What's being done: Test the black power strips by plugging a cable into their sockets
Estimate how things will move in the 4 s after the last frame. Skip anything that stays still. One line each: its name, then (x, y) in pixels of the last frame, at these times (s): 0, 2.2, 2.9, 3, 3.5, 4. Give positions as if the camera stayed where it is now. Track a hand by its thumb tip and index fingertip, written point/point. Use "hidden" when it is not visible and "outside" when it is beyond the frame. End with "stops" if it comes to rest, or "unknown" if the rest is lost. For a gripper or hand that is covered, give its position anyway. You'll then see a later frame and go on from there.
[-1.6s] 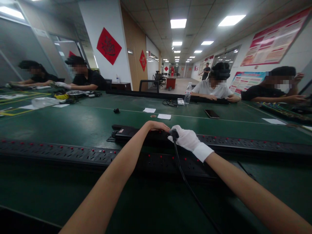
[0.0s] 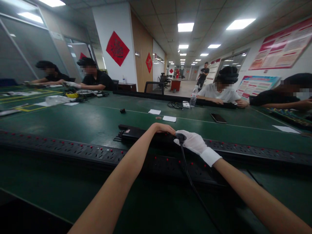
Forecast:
black power cable with plug: (181, 140) (172, 134) (168, 138) stops
left hand: (176, 135)/(177, 137) (168, 130)/(169, 132) (165, 133)/(167, 133) stops
right hand: (175, 141)/(177, 133) (165, 131)/(169, 131) (163, 136)/(167, 134) stops

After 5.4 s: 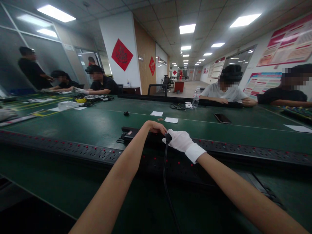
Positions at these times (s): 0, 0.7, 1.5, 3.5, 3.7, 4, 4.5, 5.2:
black power cable with plug: (168, 139) (168, 139) (168, 139) hidden (161, 133) (157, 138) stops
left hand: (164, 135)/(169, 135) (164, 135)/(167, 135) (164, 135)/(168, 135) (159, 129)/(160, 129) (158, 128)/(160, 129) (154, 132)/(155, 133) (154, 134)/(158, 135) (154, 135)/(158, 136)

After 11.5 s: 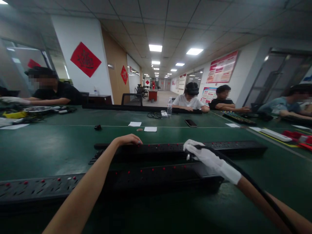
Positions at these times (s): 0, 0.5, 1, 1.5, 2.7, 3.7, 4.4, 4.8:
black power cable with plug: (197, 148) (195, 169) (196, 171) (196, 176) (193, 170) (192, 170) (198, 187) (197, 184)
long black power strip: (61, 187) (61, 187) (82, 189) (79, 193) (48, 185) (57, 186) (52, 191) (52, 188)
left hand: (140, 143)/(142, 144) (156, 129)/(157, 129) (179, 195)/(171, 164) (181, 192)/(170, 169) (132, 178)/(130, 162) (188, 188)/(173, 165) (190, 198)/(173, 169) (189, 199)/(175, 170)
right hand: (187, 144)/(184, 149) (189, 164)/(189, 168) (190, 168)/(190, 165) (192, 191)/(183, 161) (188, 184)/(187, 160) (188, 170)/(190, 163) (192, 186)/(195, 174) (193, 183)/(195, 174)

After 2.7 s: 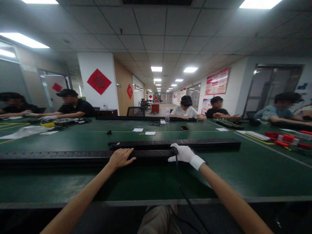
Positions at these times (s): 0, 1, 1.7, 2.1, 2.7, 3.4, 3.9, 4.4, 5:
black power cable with plug: (175, 152) (175, 153) (177, 161) (177, 160) (178, 160) (177, 160) (191, 147) (169, 155) (174, 156)
long black power strip: (85, 157) (91, 158) (86, 162) (86, 161) (82, 161) (93, 158) (88, 161) stops
left hand: (134, 157)/(133, 149) (171, 162)/(163, 151) (171, 167)/(162, 151) (170, 167)/(162, 151) (165, 167)/(163, 149) (163, 166)/(162, 150) (163, 167)/(161, 149) (165, 165)/(162, 147) (163, 164)/(161, 148)
right hand: (171, 160)/(172, 147) (172, 152)/(174, 149) (172, 158)/(176, 154) (173, 158)/(176, 154) (173, 158)/(177, 155) (173, 156)/(176, 155) (186, 143)/(183, 142) (164, 152)/(166, 150) (168, 151)/(169, 147)

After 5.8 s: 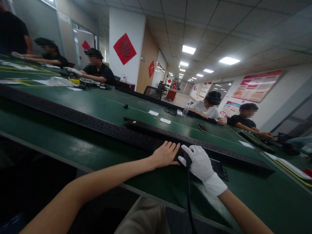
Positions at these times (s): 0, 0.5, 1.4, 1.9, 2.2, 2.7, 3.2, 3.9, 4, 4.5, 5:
black power cable with plug: (188, 161) (188, 165) stops
right hand: (181, 158)/(183, 146) (182, 159)/(183, 147) (183, 160)/(180, 151) (184, 161)/(182, 151) (182, 158)/(184, 153) (182, 158)/(184, 154) (182, 160)/(183, 153) stops

